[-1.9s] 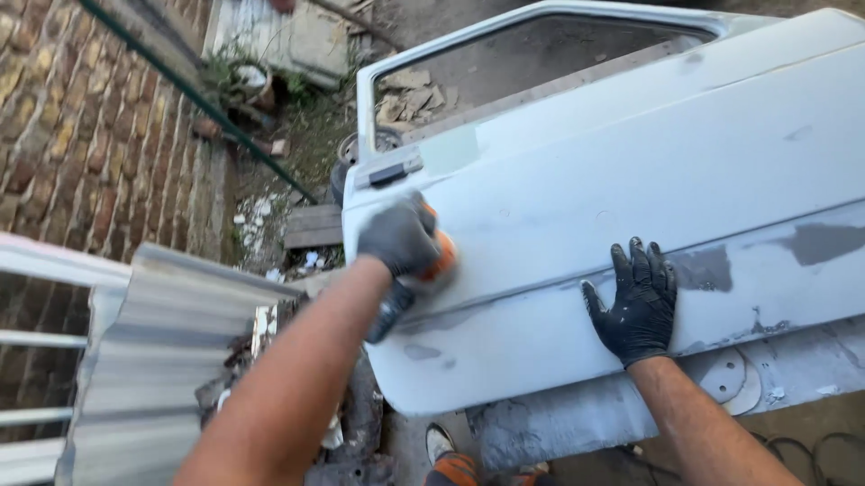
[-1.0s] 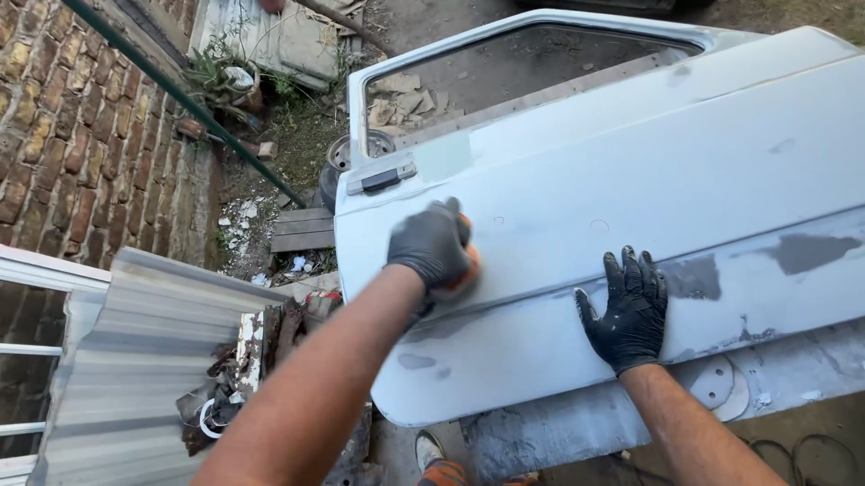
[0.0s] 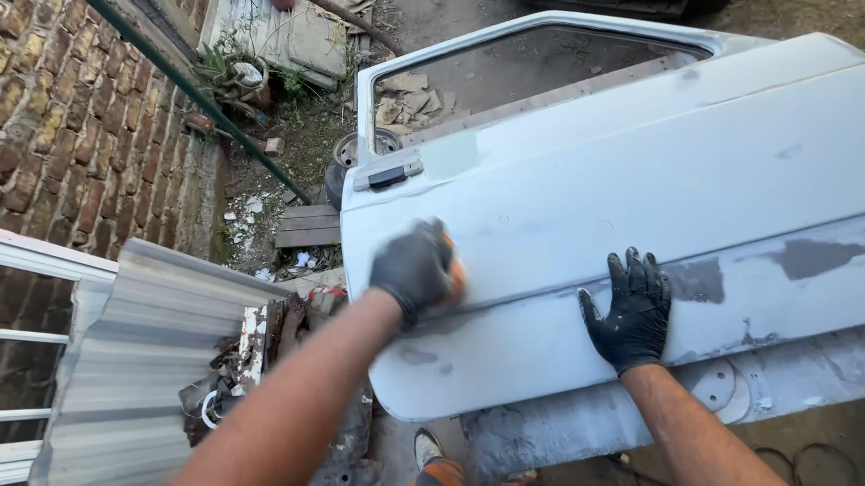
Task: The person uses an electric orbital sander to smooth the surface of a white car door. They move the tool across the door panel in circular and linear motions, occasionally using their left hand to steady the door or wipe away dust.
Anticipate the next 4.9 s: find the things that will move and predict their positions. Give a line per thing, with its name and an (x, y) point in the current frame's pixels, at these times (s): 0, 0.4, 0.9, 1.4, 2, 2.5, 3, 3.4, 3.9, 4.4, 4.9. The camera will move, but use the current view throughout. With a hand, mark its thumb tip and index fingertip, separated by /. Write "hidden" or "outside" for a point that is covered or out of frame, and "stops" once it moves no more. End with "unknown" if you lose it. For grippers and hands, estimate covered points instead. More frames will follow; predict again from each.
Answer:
orange and black electric orbital sander: (437, 282) (444, 288) (404, 273) (436, 293) (414, 275) (425, 270) (447, 260) (456, 262) (427, 249) (440, 278) (402, 270)
left hand: (446, 267)/(439, 251) (450, 271)/(450, 266) (422, 255)/(411, 243) (437, 277)/(435, 270) (421, 260)/(418, 259) (434, 255)/(432, 250) (457, 239)/(452, 239) (464, 241)/(462, 233) (444, 218)/(441, 218) (447, 260)/(440, 250) (417, 254)/(410, 243)

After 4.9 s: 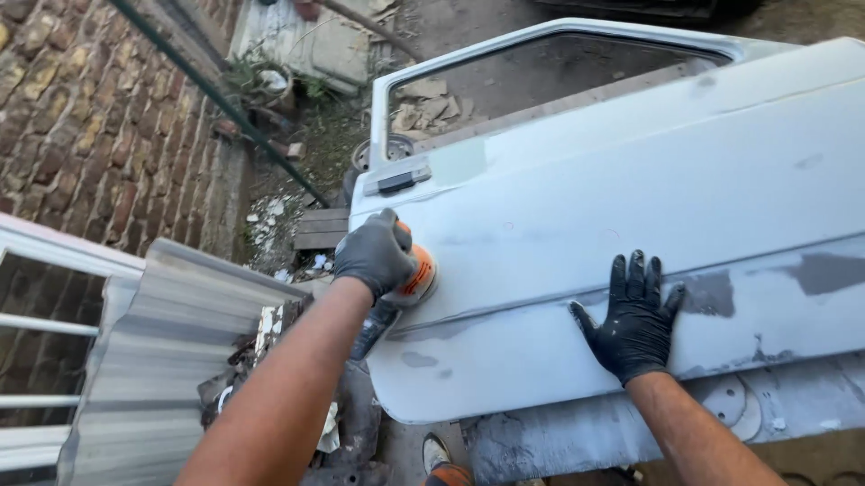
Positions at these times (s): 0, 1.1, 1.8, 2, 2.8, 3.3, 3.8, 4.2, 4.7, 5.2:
orange and black electric orbital sander: (404, 273) (429, 307) (432, 296) (430, 283) (401, 296) (393, 294) (395, 301) (391, 311) (397, 284) (390, 304)
left hand: (419, 256)/(412, 246) (449, 282)/(442, 274) (386, 348)/(384, 346) (395, 353)/(393, 340) (393, 358)/(393, 348) (401, 360)/(400, 349) (413, 368)/(412, 355) stops
right hand: (574, 307)/(618, 256) (484, 327)/(507, 267) (410, 300)/(439, 243) (414, 286)/(435, 255) (392, 296)/(408, 271) (377, 298)/(403, 268) (386, 298)/(404, 272) (380, 311)/(399, 281) (383, 291)/(402, 259) (377, 305)/(398, 275)

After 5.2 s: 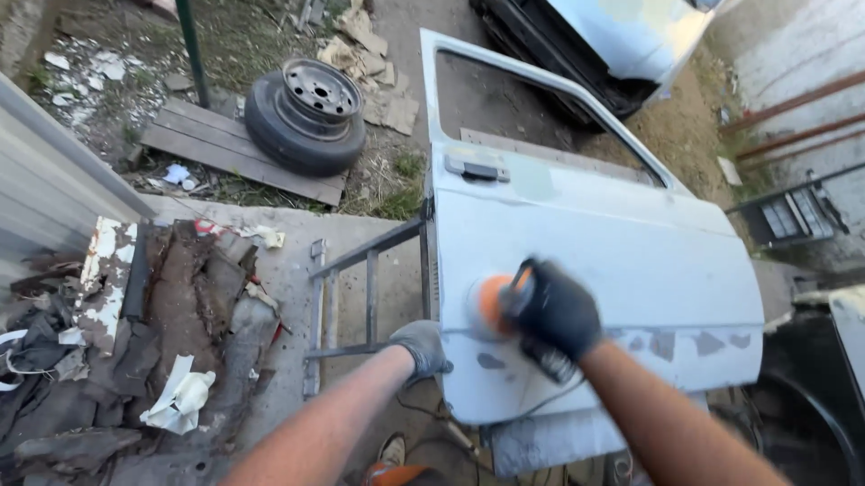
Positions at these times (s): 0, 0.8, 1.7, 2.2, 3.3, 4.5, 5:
orange and black electric orbital sander: (511, 306) (539, 299) (533, 299) (523, 310) (542, 310) (539, 289) (536, 249)
left hand: (454, 368)/(438, 347) (453, 367)/(437, 346) (451, 361)/(437, 342) (444, 358)/(426, 340) (443, 364)/(425, 348) (452, 377)/(430, 364) (452, 350)/(430, 330)
right hand: (500, 305)/(521, 280) (520, 299)/(543, 274) (524, 296)/(542, 277) (521, 307)/(527, 266) (533, 306)/(540, 276) (527, 282)/(544, 273) (538, 237)/(549, 228)

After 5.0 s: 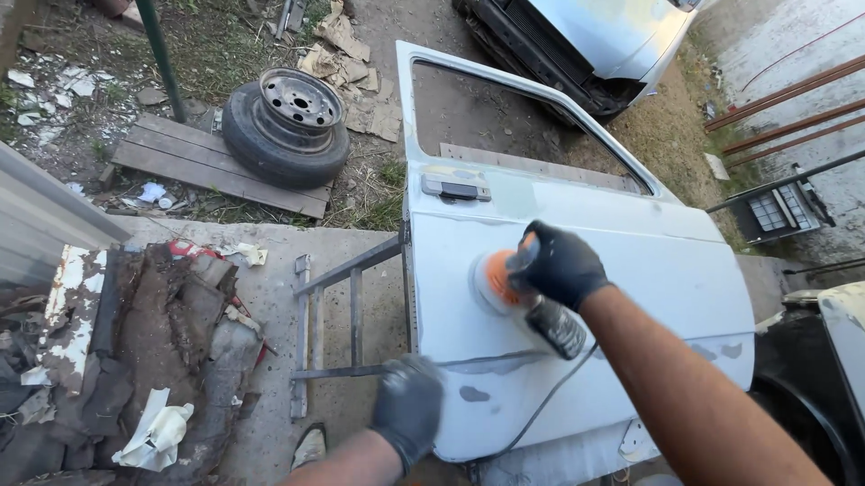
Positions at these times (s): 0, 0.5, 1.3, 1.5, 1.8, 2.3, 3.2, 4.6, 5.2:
orange and black electric orbital sander: (518, 281) (578, 318) (545, 344) (558, 308) (559, 314) (554, 297) (567, 359) (568, 327) (581, 362)
left hand: (435, 387)/(412, 366) (482, 342)/(471, 278) (483, 378)/(464, 322) (472, 323)/(463, 278) (457, 290)/(448, 250) stops
right hand: (520, 269)/(530, 258) (568, 310)/(590, 289) (539, 351)/(546, 316) (542, 312)/(555, 284) (548, 315)/(559, 284) (547, 292)/(562, 271) (559, 351)/(578, 341) (561, 321)/(585, 304) (580, 376)/(592, 343)

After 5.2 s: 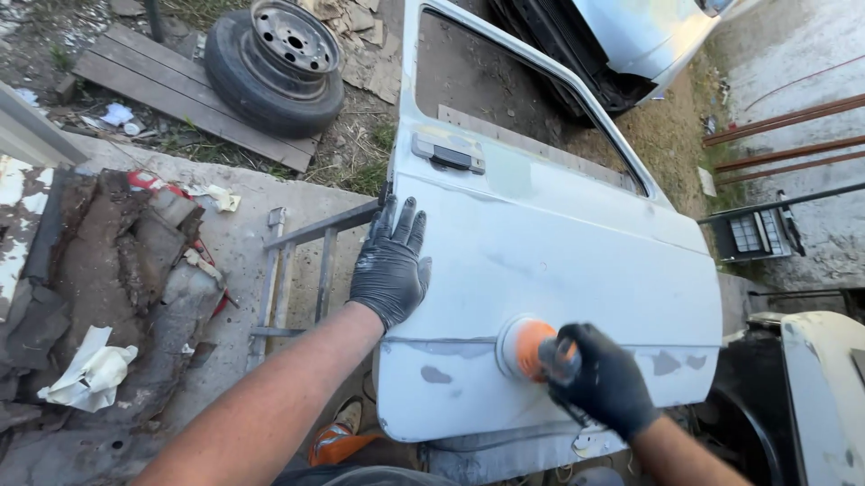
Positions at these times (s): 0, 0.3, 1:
orange and black electric orbital sander: (547, 355) (541, 279) (508, 345)
right hand: (544, 369)/(561, 336) (540, 293)/(554, 259) (509, 358)/(519, 322)

